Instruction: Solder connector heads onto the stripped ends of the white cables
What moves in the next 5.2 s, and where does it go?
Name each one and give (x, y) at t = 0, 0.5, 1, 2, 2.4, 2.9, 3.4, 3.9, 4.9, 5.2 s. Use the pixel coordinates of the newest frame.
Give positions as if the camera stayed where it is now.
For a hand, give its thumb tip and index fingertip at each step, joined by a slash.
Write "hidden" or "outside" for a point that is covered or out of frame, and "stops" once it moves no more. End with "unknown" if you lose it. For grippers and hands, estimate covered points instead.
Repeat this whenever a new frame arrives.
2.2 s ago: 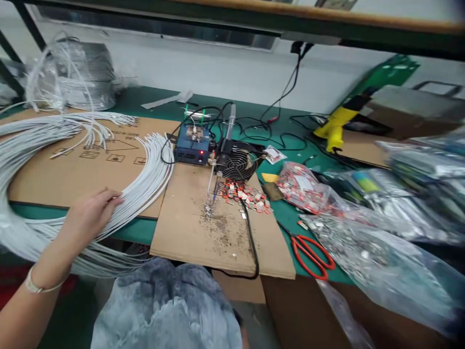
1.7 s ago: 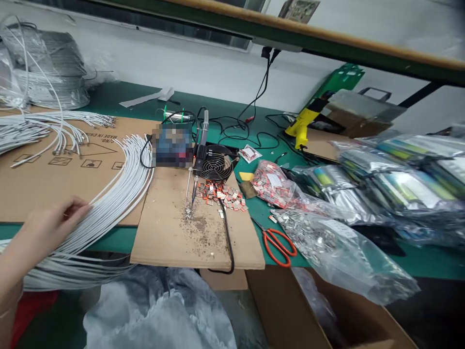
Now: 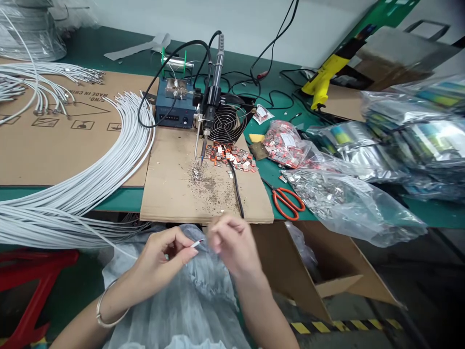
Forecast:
white cable: (113, 245) (89, 244) (97, 250) (124, 241) (129, 238) (125, 239) (125, 241) (122, 240) (115, 247) (107, 242)
orange-handled scissors: (284, 200) (284, 204) (248, 267) (229, 267) (230, 267) (232, 267) (226, 265) (231, 254) (209, 261) (231, 250)
left hand: (194, 247)/(190, 255) (178, 225)/(181, 228) (180, 234)/(180, 235) (201, 240)/(208, 240) (205, 236)/(215, 235) (201, 233)/(208, 230) (205, 240)/(206, 233) (199, 235)/(200, 242) (194, 235)/(191, 239) (181, 240)/(185, 230)
right hand: (218, 222)/(215, 238) (283, 201)/(285, 203) (240, 277)/(232, 246) (225, 268)/(225, 269) unknown

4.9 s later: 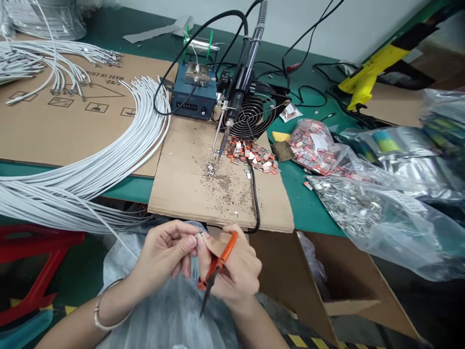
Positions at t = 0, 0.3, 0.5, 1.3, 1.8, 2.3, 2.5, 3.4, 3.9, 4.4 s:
white cable: (118, 238) (110, 232) (108, 233) (107, 234) (109, 235) (108, 237) (107, 236) (110, 230) (115, 232) (115, 234)
orange-handled scissors: (218, 266) (242, 256) (222, 267) (221, 268) (223, 269) (225, 269) (226, 270) (313, 275) (224, 270) (223, 272)
left hand: (204, 235)/(199, 239) (190, 239)/(194, 228) (187, 241)/(195, 235) (186, 246)/(196, 245) (189, 247)/(199, 246) (192, 247)/(203, 250) (195, 250)/(205, 250) (185, 247)/(197, 249) (188, 248)/(203, 244) (188, 253)/(203, 249)
right hand: (197, 241)/(193, 242) (217, 261)/(217, 248) (214, 265)/(215, 269) (218, 273)/(217, 271) (218, 273)/(222, 272) (221, 273)/(224, 271) (223, 275)/(226, 277) (293, 263)/(255, 244) (221, 269)/(222, 275) (225, 273)/(221, 276)

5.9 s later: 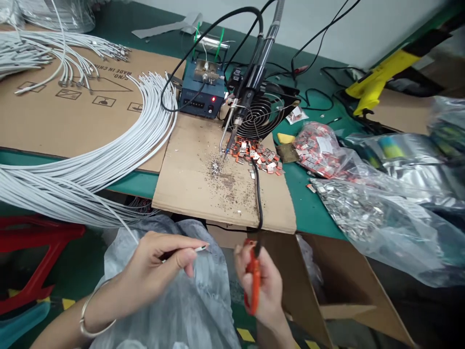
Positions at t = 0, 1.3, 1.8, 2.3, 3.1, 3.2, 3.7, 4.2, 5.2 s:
white cable: (124, 223) (126, 227) (142, 215) (132, 220) (121, 223) (120, 225) (120, 232) (122, 232) (125, 232)
orange-handled scissors: hidden (231, 281) (223, 286) (230, 280) (243, 270) (225, 281) (224, 282) (223, 280) (228, 286)
left hand: (191, 252)/(207, 249) (195, 262)/(213, 258) (208, 264)/(181, 280) (207, 246)/(179, 251) (196, 241)/(201, 239) (199, 243)/(200, 243) (198, 246)/(201, 246) (200, 247)/(203, 247) (202, 251)/(212, 247)

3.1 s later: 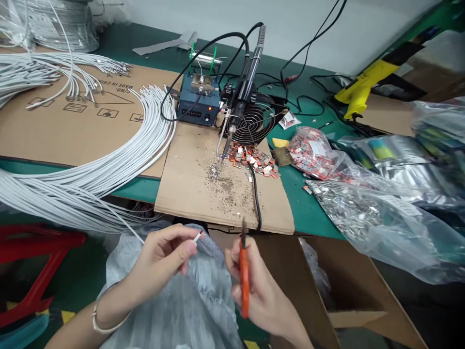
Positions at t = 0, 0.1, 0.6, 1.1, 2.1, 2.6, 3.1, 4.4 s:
white cable: (127, 225) (126, 228) (126, 234) (128, 234) (130, 234) (128, 235) (125, 232) (131, 238)
orange-handled scissors: (244, 269) (228, 281) (227, 282) (226, 280) (231, 286) (231, 291) (285, 266) (233, 268)
left hand: (198, 240)/(203, 239) (201, 242)/(202, 243) (200, 246)/(203, 246) (202, 247)/(205, 247) (204, 251)/(213, 247) (206, 262)/(224, 255) (194, 260)/(202, 263) (210, 269)/(199, 275)
right hand: (223, 274)/(225, 260) (223, 284)/(222, 279) (222, 284)/(219, 281) (226, 283)/(218, 274) (222, 285)/(220, 287) (221, 287)/(217, 287) (269, 255)/(260, 269) (211, 254)/(211, 262)

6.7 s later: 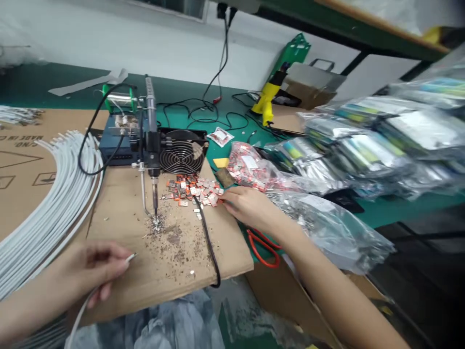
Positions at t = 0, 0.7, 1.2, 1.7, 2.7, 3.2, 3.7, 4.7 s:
white cable: (81, 312) (102, 296) (106, 287) (105, 282) (107, 278) (108, 281) (107, 285) (109, 289)
orange and silver USB connector: (221, 197) (177, 218) (163, 218) (163, 217) (162, 217) (162, 217) (163, 218) (162, 222)
left hand: (137, 263)/(131, 264) (152, 227)/(156, 227) (155, 224)/(162, 228) (155, 222)/(156, 231) (157, 223)/(153, 232) (157, 225)/(161, 229) (157, 226)/(159, 229) (154, 224)/(155, 232)
right hand: (228, 200)/(221, 203) (176, 218)/(178, 218) (158, 221)/(163, 218) (159, 217)/(163, 217) (158, 216)/(163, 216) (159, 217)/(162, 217) (159, 219)/(163, 217) (157, 230)/(164, 224)

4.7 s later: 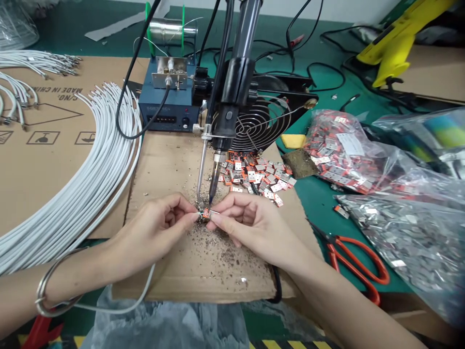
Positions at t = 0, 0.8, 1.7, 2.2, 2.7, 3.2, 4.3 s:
white cable: (147, 285) outside (197, 283) (144, 306) (149, 286) (149, 284) (150, 281)
orange and silver USB connector: (211, 214) (216, 292) (220, 285) (214, 230) (211, 214) stops
left hand: (201, 215)/(198, 222) (195, 265)/(199, 279) (200, 294)/(203, 294) (203, 230)/(198, 236) (198, 216)/(193, 223) (200, 213)/(194, 220) (202, 215)/(198, 224)
right hand: (205, 224)/(212, 217) (221, 276)/(205, 268) (213, 296)/(211, 278) (207, 232)/(214, 228) (208, 217)/(212, 216) (208, 216)/(213, 216) (211, 212)/(215, 216)

